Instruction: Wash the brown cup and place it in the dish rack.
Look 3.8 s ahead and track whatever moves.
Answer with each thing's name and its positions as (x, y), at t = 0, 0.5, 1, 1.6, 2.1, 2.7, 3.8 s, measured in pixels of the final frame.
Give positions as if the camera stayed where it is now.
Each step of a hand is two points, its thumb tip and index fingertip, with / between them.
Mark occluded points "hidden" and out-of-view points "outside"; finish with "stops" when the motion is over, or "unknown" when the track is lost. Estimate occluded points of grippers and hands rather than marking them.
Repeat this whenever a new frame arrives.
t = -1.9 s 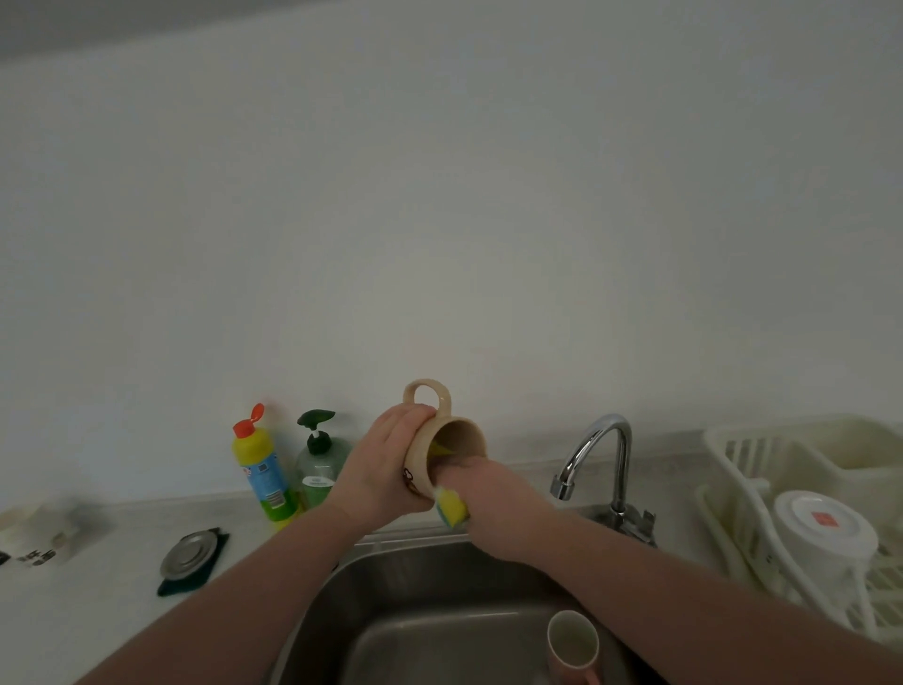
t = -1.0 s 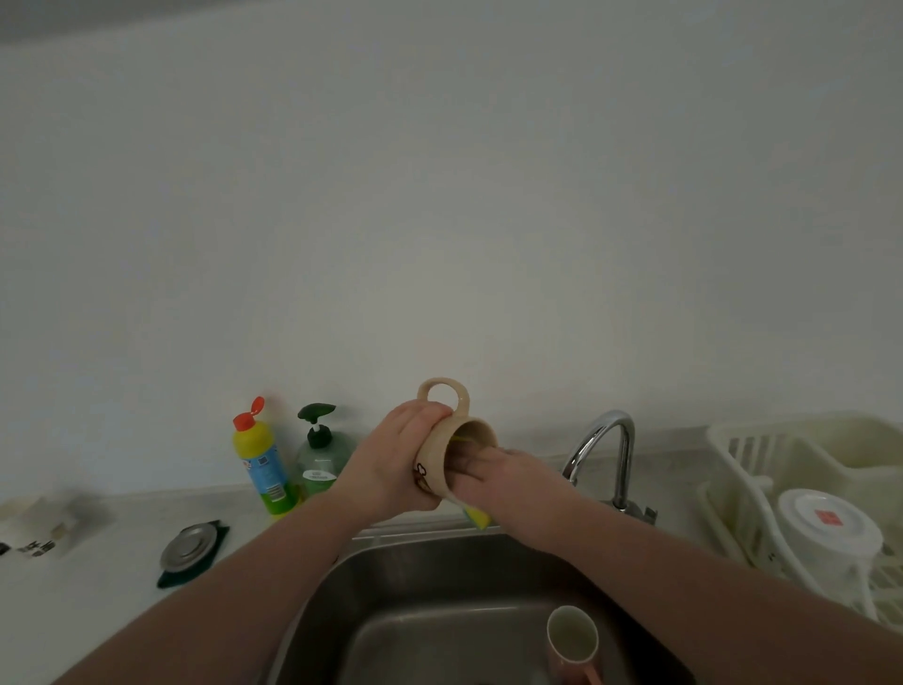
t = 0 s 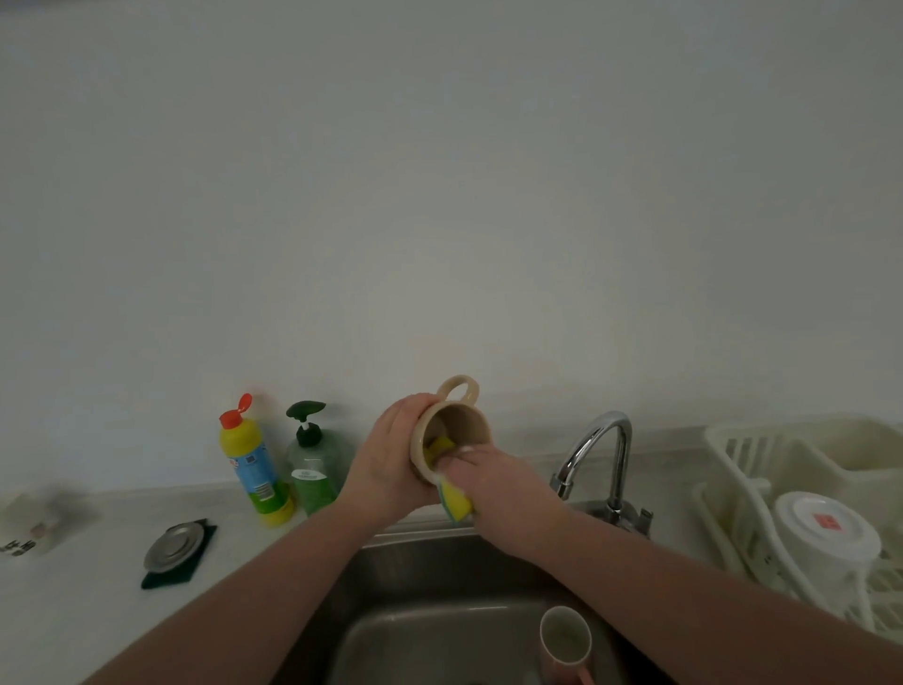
light brown cartoon mug: (449, 436) (445, 434) (451, 446) (456, 448) (466, 440) stops
yellow and green sponge: (450, 487) (441, 477) (454, 493) (471, 498) (473, 492) (463, 495) (474, 499)
left hand: (468, 484)/(444, 402) (458, 480)/(437, 401) (457, 502)/(454, 411) (458, 507)/(464, 407) (469, 497)/(460, 401) (462, 507)/(462, 407) (477, 499)/(472, 407)
right hand: (462, 491)/(425, 454) (449, 479)/(426, 467) (456, 501)/(430, 474) (480, 502)/(444, 472) (483, 492)/(444, 458) (469, 501)/(442, 477) (505, 558)/(465, 504)

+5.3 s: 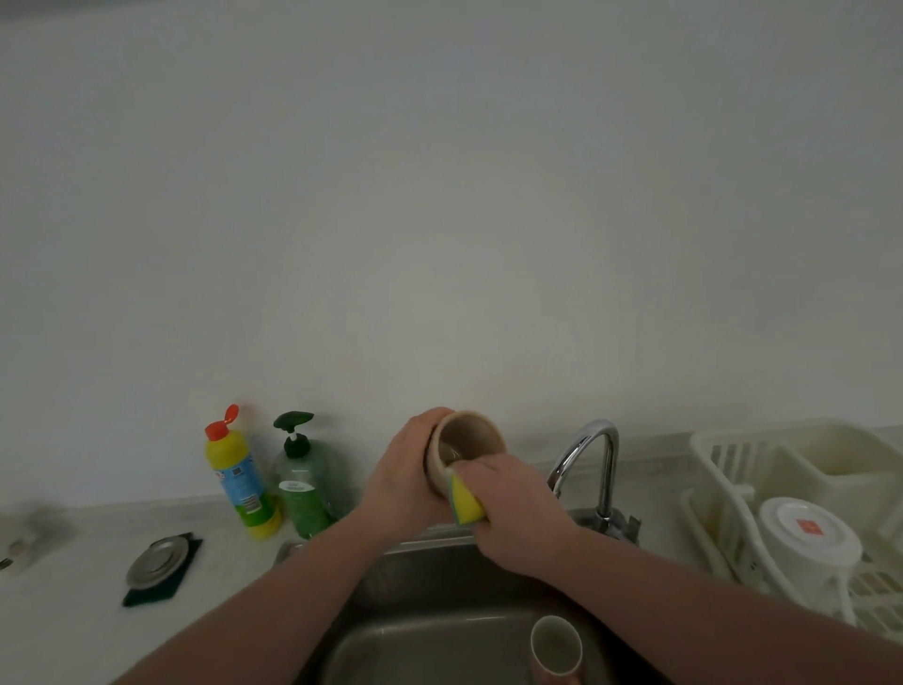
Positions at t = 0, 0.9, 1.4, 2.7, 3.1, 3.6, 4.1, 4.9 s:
light brown cartoon mug: (461, 448) (442, 471) (426, 520) (457, 617) (469, 613) (472, 615) (464, 608) (489, 604)
yellow and green sponge: (464, 497) (471, 479) (477, 486) (496, 606) (517, 604) (515, 603) (506, 600) (530, 586)
left hand: (479, 493)/(464, 418) (468, 515)/(457, 430) (450, 536)/(427, 475) (451, 574)/(459, 579) (439, 580)/(488, 601) (446, 571)/(491, 594) (445, 574)/(489, 593) (469, 569)/(482, 559)
right hand: (473, 512)/(452, 477) (522, 544)/(466, 495) (503, 525)/(459, 463) (481, 581)/(494, 529) (507, 575)/(502, 546) (499, 577)/(505, 533) (495, 572)/(505, 520) (517, 555)/(506, 539)

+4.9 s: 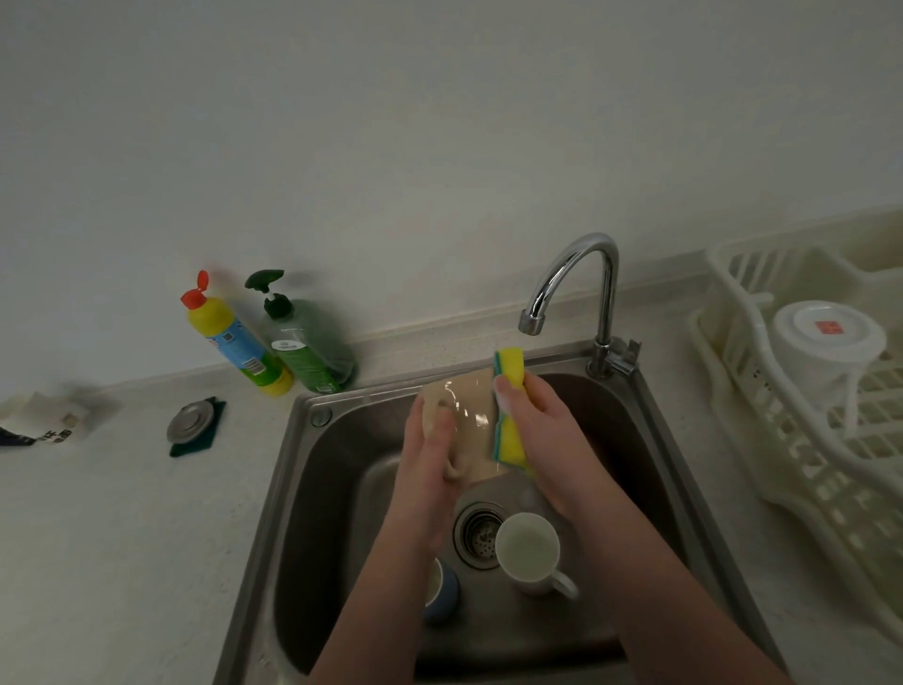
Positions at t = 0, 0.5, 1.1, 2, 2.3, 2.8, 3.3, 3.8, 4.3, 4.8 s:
yellow and green sponge: (509, 407) (508, 415) (513, 424) (518, 419) (524, 420) (532, 410) (522, 404) (514, 415) (510, 411) (505, 415)
left hand: (440, 395)/(462, 388) (399, 405)/(453, 401) (390, 409)/(456, 407) (404, 406)/(447, 411) (404, 399)/(463, 399) (428, 389)/(439, 406) (446, 346)/(465, 382) (417, 372)/(473, 389) (411, 368)/(472, 385) (418, 365)/(476, 388)
right hand: (493, 379)/(487, 367) (490, 392)/(481, 373) (490, 395)/(473, 388) (488, 400)/(488, 368) (495, 394)/(478, 378) (491, 409)/(499, 355) (477, 390)/(497, 351) (500, 368)/(479, 372) (486, 367)/(472, 367) (480, 376)/(487, 339)

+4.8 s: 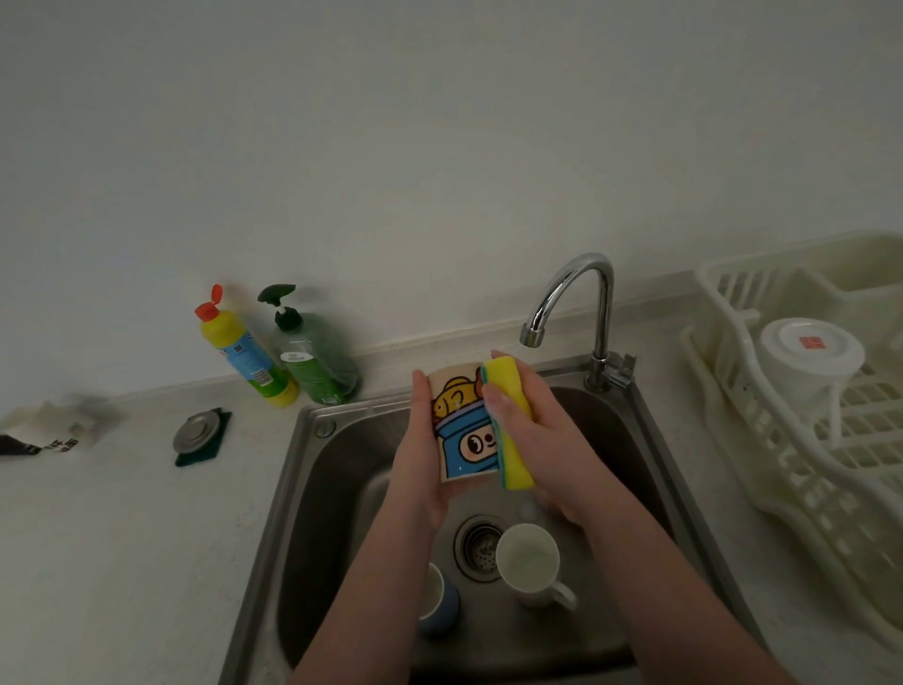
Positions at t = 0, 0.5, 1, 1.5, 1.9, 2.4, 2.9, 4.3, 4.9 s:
light brown cartoon mug: (466, 422) (469, 426) (457, 429) (465, 433) (458, 430) (466, 447) (457, 438) (443, 417) (447, 415)
yellow and green sponge: (508, 421) (516, 421) (492, 427) (509, 425) (503, 420) (518, 417) (530, 416) (522, 354) (514, 343)
left hand: (426, 374)/(480, 397) (452, 377)/(473, 393) (445, 382)/(467, 392) (464, 388)/(467, 395) (468, 392)/(470, 388) (476, 406)/(467, 405) (455, 405)/(458, 399) (447, 389)/(442, 393) (451, 391)/(445, 394)
right hand: (485, 384)/(491, 349) (490, 384)/(480, 375) (464, 385)/(472, 341) (491, 380)/(479, 380) (486, 378)/(490, 341) (507, 399)/(512, 371) (509, 366)/(501, 389) (545, 361)/(545, 351) (529, 345)/(538, 355)

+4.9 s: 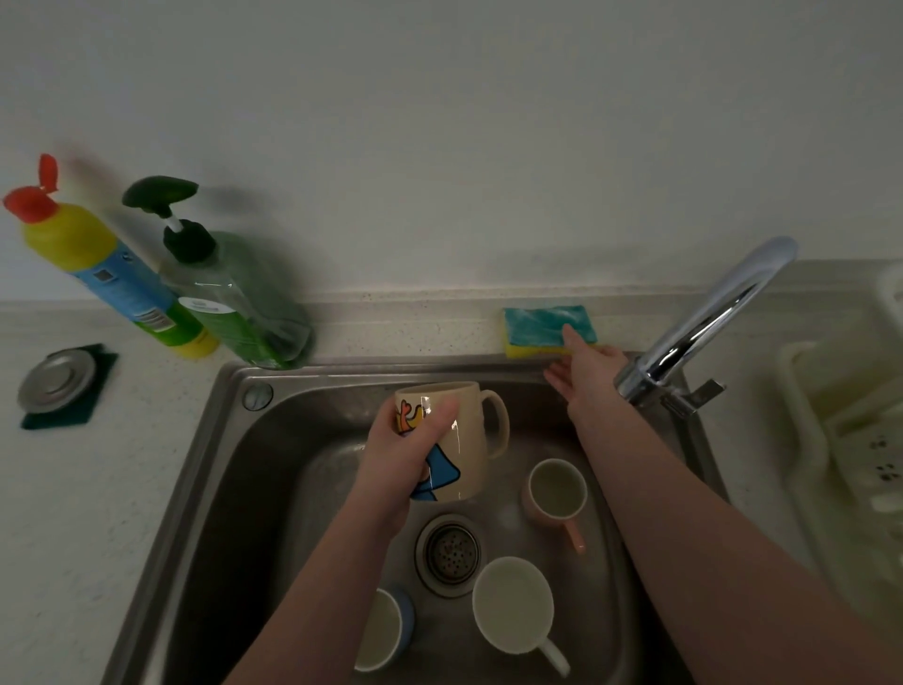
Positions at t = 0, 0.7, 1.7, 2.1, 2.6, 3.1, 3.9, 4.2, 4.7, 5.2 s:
light brown cartoon mug: (442, 442) (477, 459) (531, 480) (525, 495) (630, 474) (578, 466) (593, 490) (550, 468) (585, 430) (625, 493)
chrome faucet handle: (701, 395) (684, 385) (687, 402) stops
left hand: (456, 413)/(440, 399) (495, 428)/(471, 407) (562, 463)/(529, 423) (542, 472)/(523, 430) (664, 528)/(626, 420) (603, 499)/(574, 406) (551, 427)/(569, 426) (464, 428)/(473, 439) (477, 444)/(479, 448) (510, 444)/(505, 439)
right hand: (563, 331)/(568, 341) (674, 372)/(671, 367) (603, 406)/(580, 424) (580, 393)/(578, 453) (694, 425)/(661, 441) (632, 411)/(614, 446) (616, 409)/(632, 456) (528, 441)/(572, 455) (590, 454)/(588, 445) (605, 455)/(649, 477)

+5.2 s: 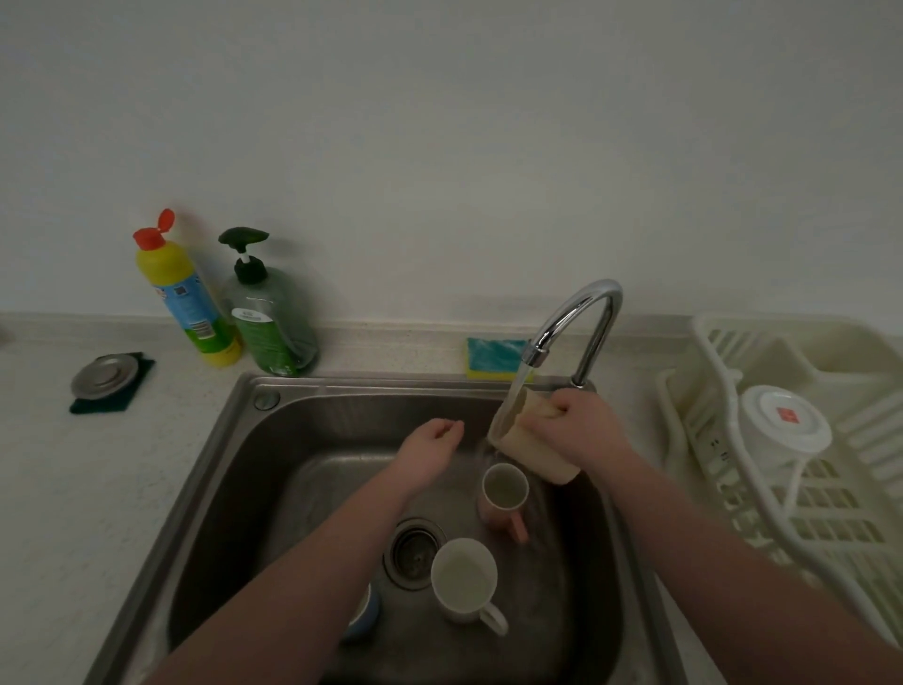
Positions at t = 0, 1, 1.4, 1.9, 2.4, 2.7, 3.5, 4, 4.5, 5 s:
light brown cartoon mug: (533, 438) (490, 430) (501, 428) (527, 432) (495, 443) (482, 432) (495, 431) (493, 421) (473, 404) (459, 429)
left hand: (463, 422)/(461, 426) (474, 388)/(496, 400) (478, 381)/(514, 405) (539, 435)/(525, 393) (508, 463)/(495, 404) (509, 423)/(477, 395) (529, 426)/(483, 388) (524, 427)/(482, 383) (506, 415)/(467, 366) (425, 382)/(449, 403)
right hand: (522, 414)/(547, 425) (529, 380)/(514, 387) (499, 390)/(517, 368) (542, 400)/(531, 385) (501, 392)/(476, 408) (521, 373)/(496, 394) (587, 409)/(576, 406) (585, 398)/(578, 403) (516, 435)/(506, 424) (511, 426)/(485, 421)

